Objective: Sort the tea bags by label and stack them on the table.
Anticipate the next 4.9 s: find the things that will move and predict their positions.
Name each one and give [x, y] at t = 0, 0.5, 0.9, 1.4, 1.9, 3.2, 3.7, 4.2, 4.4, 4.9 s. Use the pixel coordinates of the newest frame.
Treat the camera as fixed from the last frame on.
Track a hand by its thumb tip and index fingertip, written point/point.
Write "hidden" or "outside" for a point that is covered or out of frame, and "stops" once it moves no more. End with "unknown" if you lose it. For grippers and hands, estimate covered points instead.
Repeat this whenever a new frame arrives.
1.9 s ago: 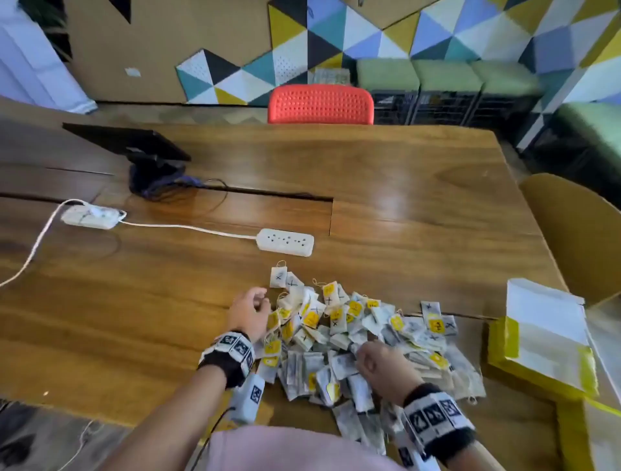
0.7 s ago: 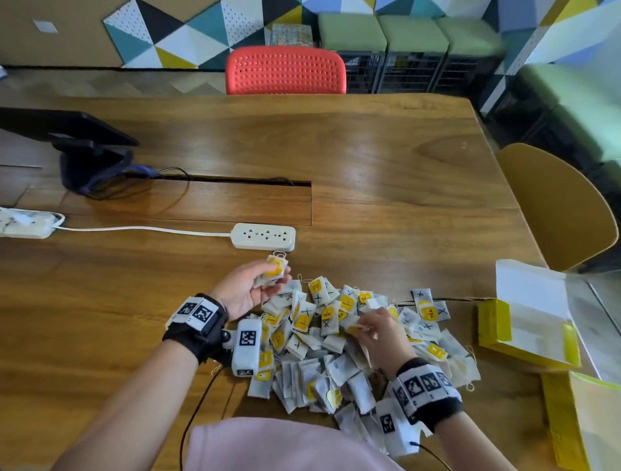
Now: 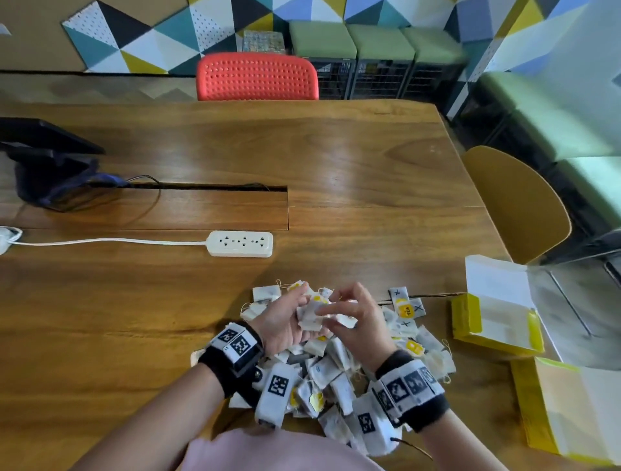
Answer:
X-marked tea bag with yellow tag: [315, 303] [321, 288] [303, 264] [321, 230] [322, 235] stops
plain white tea bag with string: [311, 317] [329, 315] [354, 248] [370, 246] stops
small bunch of yellow-tagged tea bags: hidden hidden hidden hidden hidden [360, 303] [351, 301] [342, 294] [335, 292] [365, 288]
tea bag with yellow tag: hidden hidden hidden hidden [407, 306] [396, 299] [394, 303] [375, 312] [381, 307] [375, 269]
left hand: [309, 285]/[328, 305] [333, 300]/[334, 289] [304, 270]/[313, 267] [315, 245]/[317, 239] [378, 325]/[398, 314] [368, 302]/[371, 299] [358, 300]/[361, 296] [348, 289]/[353, 288] [341, 288]/[345, 287] [358, 264]/[372, 276]
right hand: [326, 319]/[317, 312] [329, 315]/[344, 301] [359, 249]/[366, 242] [403, 289]/[405, 285] [404, 353]/[407, 330] [406, 318]/[391, 287] [402, 294]/[399, 281] [384, 321]/[386, 309] [389, 318]/[396, 308] [377, 286]/[385, 283]

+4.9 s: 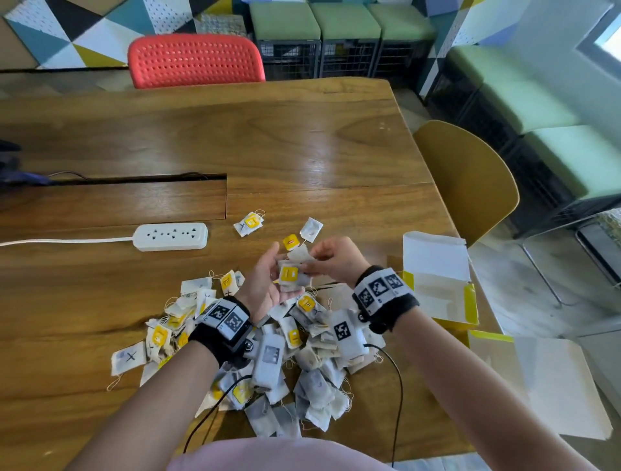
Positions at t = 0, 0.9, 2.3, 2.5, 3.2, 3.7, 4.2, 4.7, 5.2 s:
small bunch of yellow-tagged tea bags: [290, 273] [256, 232] [240, 235] stops
tea bag with yellow tag: [298, 253] [261, 227] stops
small bunch of white tea bags: hidden hidden [345, 352] [356, 347] [376, 333] [344, 226] [316, 252] stops
X-marked tea bag with yellow tag: hidden hidden hidden hidden [330, 333] [330, 333] [330, 333] [329, 333] [331, 317]
left hand: [281, 249]/[300, 260] [255, 244]/[258, 234] [324, 318]/[317, 315] [315, 316]/[307, 317] [300, 314]/[293, 300] [281, 318]/[270, 313] [278, 310]/[260, 290] [276, 302]/[257, 314] [265, 292]/[267, 303]
right hand: [301, 269]/[310, 266] [354, 305]/[354, 299] [335, 358]/[351, 337] [351, 350]/[359, 347] [382, 321]/[374, 323] [345, 230]/[347, 232] [355, 251]/[353, 248] [327, 345]/[326, 323] [335, 319]/[343, 311]

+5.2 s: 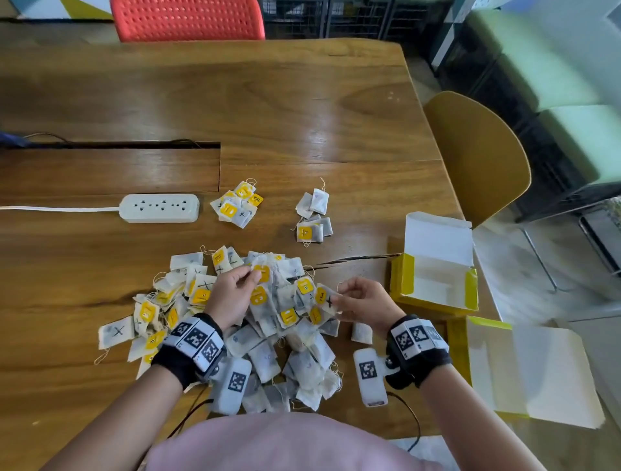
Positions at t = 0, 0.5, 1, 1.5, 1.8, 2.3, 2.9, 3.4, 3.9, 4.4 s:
X-marked tea bag with yellow tag: [326, 298] [350, 286] [337, 293] [345, 310] [351, 310] stops
tea bag with yellow tag: [260, 273] [253, 278] [233, 281] [280, 282] [262, 255] [303, 224] [342, 201] stops
plain white tea bag: hidden hidden hidden hidden hidden hidden [306, 322] [311, 322] [289, 279] [321, 210]
left hand: [259, 271]/[261, 282] [247, 273]/[250, 268] [228, 263]/[238, 271] [290, 290]/[281, 263] [270, 260]/[270, 259] [299, 219]/[298, 224] [282, 280]/[273, 283] [314, 333]/[304, 309] [308, 286]/[294, 295] [326, 229]/[316, 212]
right hand: [330, 301]/[339, 292] [354, 278]/[342, 284] [338, 283]/[336, 281] [348, 302]/[341, 299] [356, 302]/[349, 300] stops

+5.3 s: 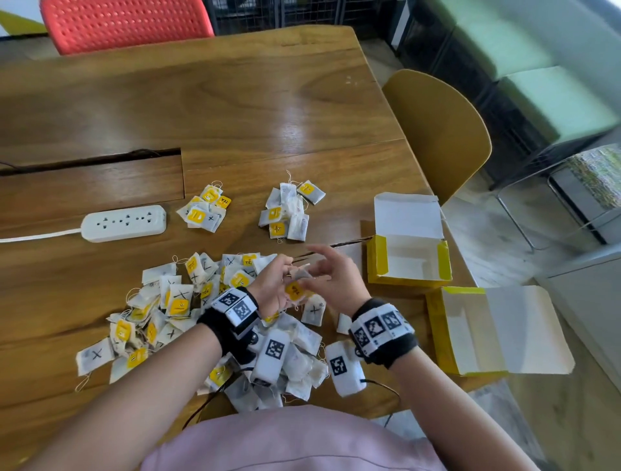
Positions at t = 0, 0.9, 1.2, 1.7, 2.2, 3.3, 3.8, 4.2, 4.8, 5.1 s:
X-marked tea bag with yellow tag: [297, 288] [187, 310] [184, 315] [187, 308] [158, 310] hidden hidden hidden hidden hidden
tea bag with yellow tag: hidden [291, 282] [286, 283] [251, 274] [196, 217] [189, 220] hidden hidden hidden hidden
bunch of X-marked tea bags: hidden hidden hidden hidden hidden hidden [184, 298] [151, 287] [161, 317] [145, 298]
left hand: [293, 262]/[311, 272] [187, 288]/[201, 297] [179, 289]/[195, 294] [176, 316]/[190, 294] [150, 312]/[157, 292] [201, 291]/[207, 270] [185, 305]/[183, 295] [156, 293]/[158, 287] [158, 313]/[170, 300] [151, 300]/[153, 297]
right hand: [299, 281]/[304, 248] [285, 287]/[298, 276] [281, 290]/[291, 277] [249, 270]/[253, 271] [201, 214]/[210, 209] [226, 293]/[232, 265] [249, 315]/[249, 299] [200, 284]/[200, 273] [196, 295]/[202, 289] [167, 295]/[173, 278]

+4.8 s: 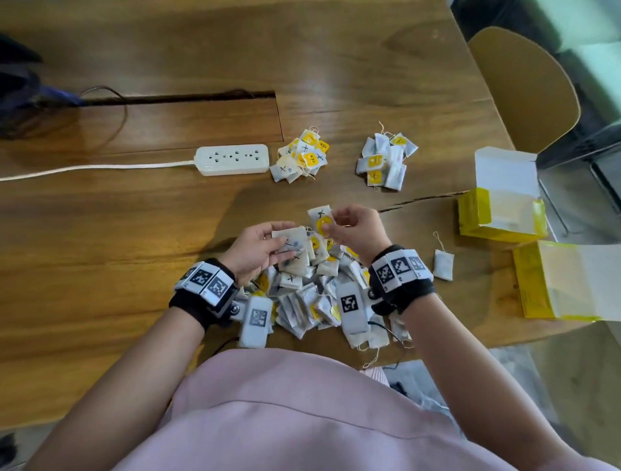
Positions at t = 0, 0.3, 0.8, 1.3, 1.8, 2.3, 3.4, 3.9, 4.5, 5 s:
bunch of X-marked tea bags: [291, 243] [285, 222] [257, 228] [272, 231] [290, 211] [282, 144] stops
handful of white tea bags: hidden hidden hidden hidden hidden [410, 283] [409, 289] [402, 286] [409, 186] [385, 169]
left hand: [284, 240]/[293, 230] [284, 226]/[284, 224] [254, 230]/[255, 228] [265, 230]/[269, 229] [293, 205]/[290, 205] [288, 152]/[277, 135] [221, 262]/[218, 239] stops
right hand: [321, 226]/[328, 220] [303, 222]/[303, 208] [290, 267]/[299, 252] [315, 230]/[312, 232] [324, 225]/[331, 214] [396, 241]/[396, 238] [412, 303]/[411, 289] [394, 290]/[402, 282] [394, 189]/[398, 189] [368, 200]/[399, 166]

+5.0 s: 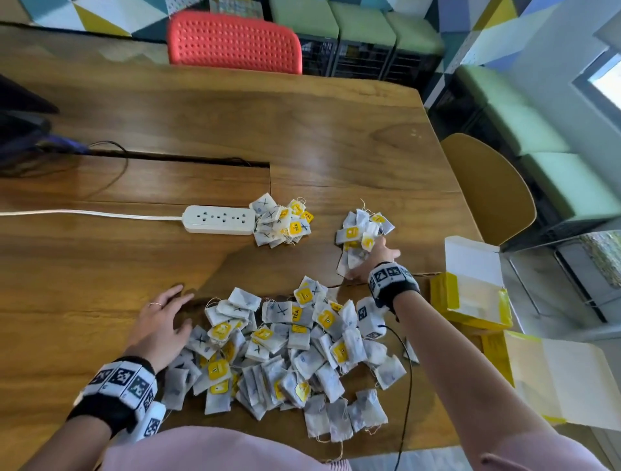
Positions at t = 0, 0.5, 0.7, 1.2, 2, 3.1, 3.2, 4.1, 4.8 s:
small bunch of white tea bags: [355, 415] [355, 415] [355, 415] [353, 398] [344, 373] [351, 217] stops
tea bag with yellow tag: [244, 299] [244, 299] [244, 299] [244, 299] [244, 299] [244, 299] [253, 297] [269, 280] [276, 300]
left hand: [191, 322]/[192, 296] [194, 314]/[199, 302] [205, 315]/[209, 307] [202, 324]/[207, 314] [197, 326]/[203, 316] [246, 287]/[236, 277] [256, 297]/[241, 276] [271, 278]/[270, 282] [284, 314]/[274, 297]
right hand: [345, 272]/[376, 242] [367, 300]/[372, 294] [347, 396]/[367, 372] [348, 404]/[350, 388] [340, 380]/[339, 367] [334, 328]/[338, 318] [333, 327]/[337, 317] [334, 314]/[335, 305] [316, 292]/[317, 284]

